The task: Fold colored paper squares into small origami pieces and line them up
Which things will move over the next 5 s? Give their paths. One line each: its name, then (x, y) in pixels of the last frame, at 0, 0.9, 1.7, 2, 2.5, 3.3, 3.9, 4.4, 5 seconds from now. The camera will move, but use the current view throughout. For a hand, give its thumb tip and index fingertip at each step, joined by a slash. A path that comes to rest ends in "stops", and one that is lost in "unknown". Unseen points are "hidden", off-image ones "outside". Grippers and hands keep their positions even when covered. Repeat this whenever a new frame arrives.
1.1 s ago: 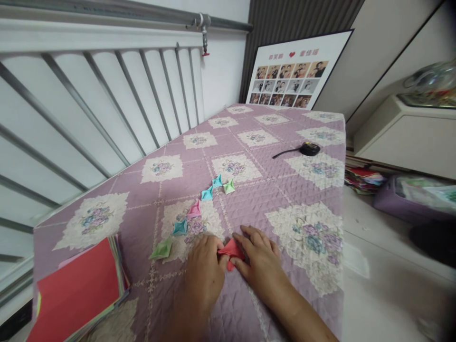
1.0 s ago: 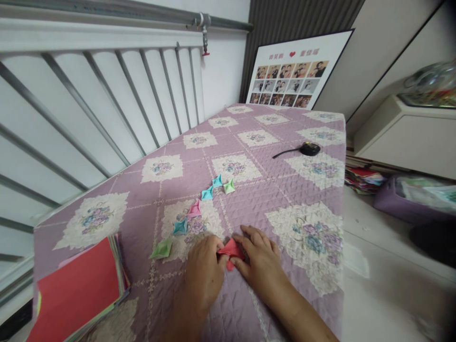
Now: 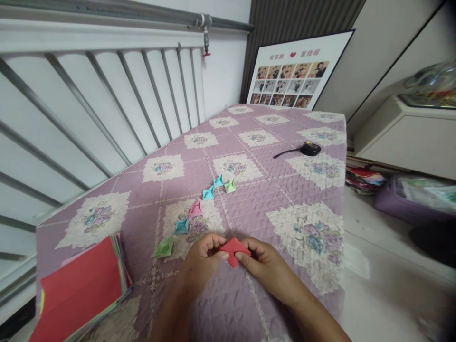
red folded origami piece: (234, 250) (234, 249) (234, 257) (233, 264) (233, 260) stops
left hand: (226, 254)/(227, 247) (226, 252)/(228, 255) (221, 257)/(231, 260) (224, 266)/(232, 267) (223, 268)/(224, 271) (224, 257)/(219, 264) (224, 260)/(220, 263) stops
right hand: (235, 251)/(237, 261) (236, 252)/(233, 256) (235, 252)/(236, 258) (237, 263)/(238, 267) (242, 269)/(247, 272) (238, 258)/(247, 268) (237, 256)/(246, 266) (240, 254)/(246, 250) (234, 246)/(242, 242)

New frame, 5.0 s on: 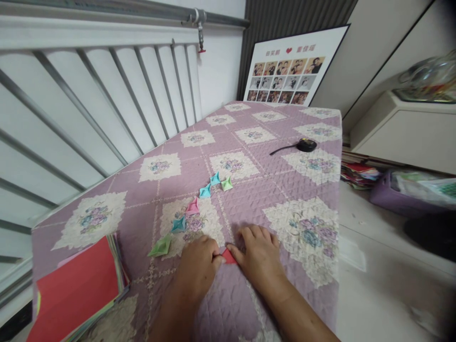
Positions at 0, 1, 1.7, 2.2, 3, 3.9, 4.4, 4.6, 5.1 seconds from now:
red folded origami piece: (228, 256) (229, 256) (226, 257) (223, 249) (223, 240) (215, 243) (218, 240) (217, 237) (222, 239)
left hand: (219, 257)/(217, 259) (214, 258)/(217, 261) (217, 265)/(220, 258) (219, 252)/(223, 252) (222, 246)/(223, 236) (212, 243)/(221, 243) (211, 235)/(219, 239) (218, 242)/(221, 236) (220, 242)/(222, 245)
right hand: (231, 243)/(239, 238) (244, 255)/(243, 242) (232, 262)/(229, 259) (231, 255)/(230, 257) (232, 243)/(228, 246) (222, 247)/(214, 248) (222, 247)/(218, 251) (223, 245)/(222, 253) (223, 239)/(226, 234)

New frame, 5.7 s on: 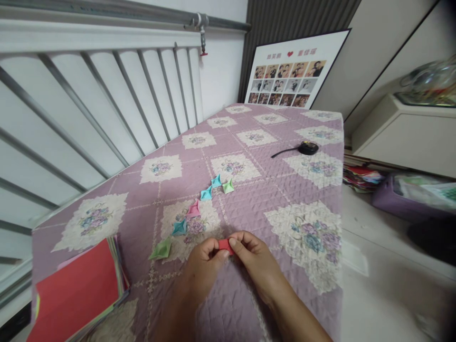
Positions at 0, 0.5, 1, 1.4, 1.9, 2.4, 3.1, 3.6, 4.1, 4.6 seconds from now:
red folded origami piece: (224, 245) (228, 244) (228, 243) (228, 247) (233, 259) (231, 259) (229, 259) (230, 261) (229, 259) (231, 257)
left hand: (225, 252)/(224, 258) (223, 252)/(224, 260) (220, 250)/(220, 258) (224, 253)/(226, 252) (226, 257)/(233, 257) (223, 256)/(230, 260) (221, 255)/(228, 259) (220, 256)/(227, 260) (217, 260)/(227, 263) (226, 262)/(228, 263)
right hand: (228, 237)/(229, 243) (233, 233)/(235, 245) (234, 231)/(232, 243) (232, 233)/(234, 248) (239, 247)/(236, 249) (239, 257)/(236, 259) (237, 255)/(234, 256) (237, 256)/(235, 260) (232, 257)/(237, 265) (234, 264)/(232, 268)

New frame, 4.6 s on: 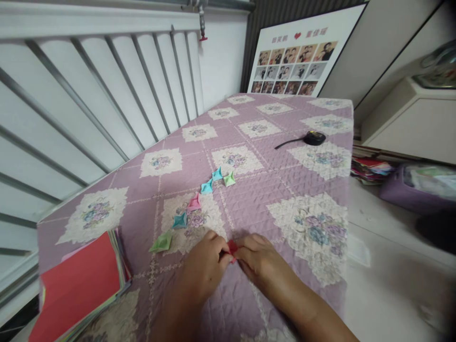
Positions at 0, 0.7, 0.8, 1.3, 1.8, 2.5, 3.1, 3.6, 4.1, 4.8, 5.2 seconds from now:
left hand: (227, 255)/(229, 255) (226, 251)/(226, 251) (224, 251)/(224, 250) (221, 252)/(223, 250) (223, 250)/(226, 254) (221, 244)/(228, 248) (227, 253)/(229, 258) (228, 247)/(225, 254) (226, 245)/(222, 255) stops
right hand: (235, 257)/(233, 260) (238, 249)/(243, 252) (238, 250)/(243, 252) (235, 251)/(230, 237) (236, 253)/(236, 253) (237, 242)/(234, 244) (239, 252)/(242, 257) (238, 248)/(242, 255) (239, 246)/(245, 253) (235, 247)/(244, 247) (235, 251)/(243, 252)

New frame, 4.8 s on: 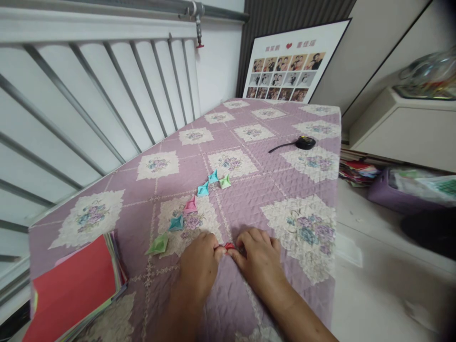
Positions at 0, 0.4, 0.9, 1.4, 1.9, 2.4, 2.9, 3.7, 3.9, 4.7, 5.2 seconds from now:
red folded origami piece: (228, 246) (230, 249) (229, 253) (228, 245) (226, 235) (229, 238) (231, 240) (227, 242) (228, 242) (222, 230) (223, 231)
left hand: (219, 247)/(217, 252) (220, 245)/(224, 249) (222, 251)/(226, 254) (219, 241)/(224, 247) (211, 236)/(214, 238) (215, 240)/(217, 233) (217, 243)/(225, 241) (220, 244)/(227, 245) (220, 245)/(227, 245) (210, 238)/(216, 237) (209, 238)/(213, 231)
right hand: (230, 247)/(239, 247) (230, 251)/(238, 252) (237, 253)/(236, 256) (236, 239)/(234, 248) (239, 232)/(240, 237) (241, 235)/(243, 240) (239, 242)/(233, 237) (233, 241)/(228, 242) (233, 240)/(228, 242) (234, 236)/(230, 240) (229, 235)/(226, 242)

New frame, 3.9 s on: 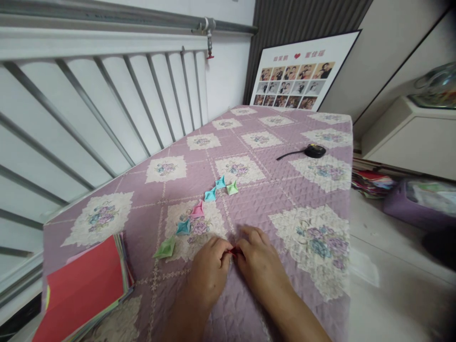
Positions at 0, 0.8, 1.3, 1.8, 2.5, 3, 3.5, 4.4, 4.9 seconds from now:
red folded origami piece: (234, 251) (229, 238) (230, 239) (231, 212) (221, 201) stops
red square paper sheet: (84, 287) (84, 287) (84, 287) (84, 287) (84, 287) (84, 287) (84, 287) (78, 284) (74, 286)
left hand: (227, 254)/(234, 254) (217, 246)/(223, 245) (215, 245)/(220, 238) (211, 240)/(215, 234) (211, 237)/(215, 235) (211, 238)/(215, 234) (214, 234)/(216, 228) stops
right hand: (240, 249)/(235, 251) (242, 245)/(237, 249) (236, 244)/(232, 251) (234, 219)/(232, 222) (228, 208)/(226, 208) (225, 203)/(228, 206) (128, 275)/(123, 269) (89, 306)/(93, 294) (84, 307)/(86, 306)

